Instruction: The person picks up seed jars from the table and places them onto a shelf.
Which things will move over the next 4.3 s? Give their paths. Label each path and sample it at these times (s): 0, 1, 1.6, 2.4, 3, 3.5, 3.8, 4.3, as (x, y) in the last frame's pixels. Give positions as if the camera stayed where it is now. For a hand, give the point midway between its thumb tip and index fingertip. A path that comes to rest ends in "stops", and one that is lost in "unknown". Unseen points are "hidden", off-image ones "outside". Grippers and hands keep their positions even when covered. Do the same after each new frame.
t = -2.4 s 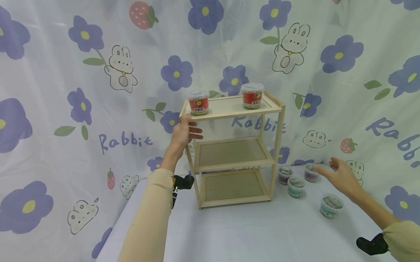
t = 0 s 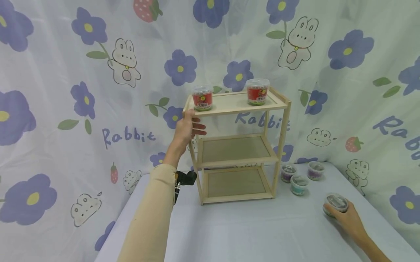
seed jar with teal label: (335, 205) (338, 202) (325, 198) (306, 192) (293, 186) (284, 181) (279, 178) (271, 169)
right hand: (328, 203) (333, 199) (321, 195) (300, 190) (287, 185) (277, 180) (272, 176) (263, 168)

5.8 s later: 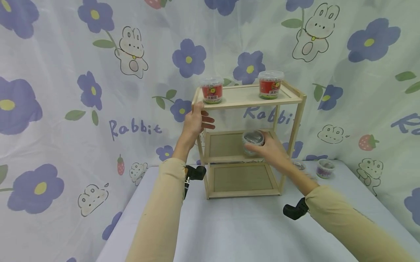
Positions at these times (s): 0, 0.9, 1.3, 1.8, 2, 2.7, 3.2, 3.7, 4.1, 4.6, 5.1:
seed jar with teal label: (253, 143) (230, 139) (218, 141) stops
right hand: (244, 138) (221, 135) (208, 138) unknown

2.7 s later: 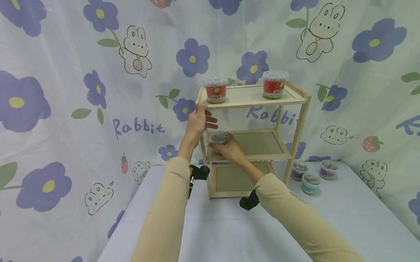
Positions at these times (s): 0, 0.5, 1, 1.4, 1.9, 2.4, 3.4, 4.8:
right hand: (210, 139) (211, 138) (211, 138) (212, 139) (221, 138) (231, 140) (243, 146) (264, 172)

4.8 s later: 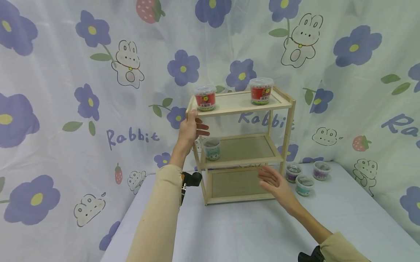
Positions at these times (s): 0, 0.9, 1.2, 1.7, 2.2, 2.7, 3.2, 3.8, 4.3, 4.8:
right hand: (256, 175) (277, 182) (278, 184) (284, 186) (290, 185) (305, 177) (312, 174) (312, 176) (311, 177) (308, 179)

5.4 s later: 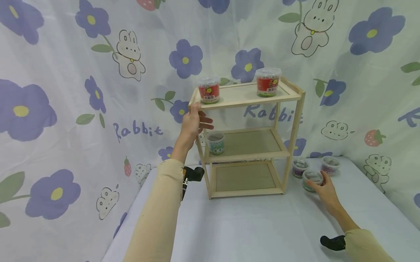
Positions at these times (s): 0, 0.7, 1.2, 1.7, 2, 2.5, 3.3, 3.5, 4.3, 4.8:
right hand: (311, 176) (308, 177) (308, 177) (308, 178) (308, 179) (309, 181) (309, 184) (307, 184) (304, 184) (302, 182)

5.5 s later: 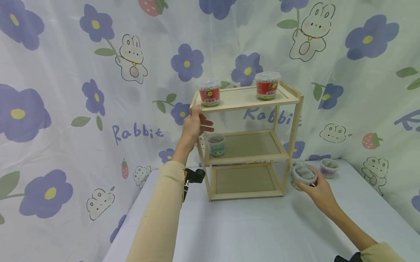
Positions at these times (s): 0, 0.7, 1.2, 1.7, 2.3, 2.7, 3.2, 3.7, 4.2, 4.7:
seed jar with teal label: (304, 177) (290, 165) (285, 158) (279, 154) (275, 148) (272, 147) (269, 145) (267, 142) stops
right hand: (297, 174) (283, 162) (277, 154) (272, 150) (267, 145) (264, 143) (262, 140) (261, 138) stops

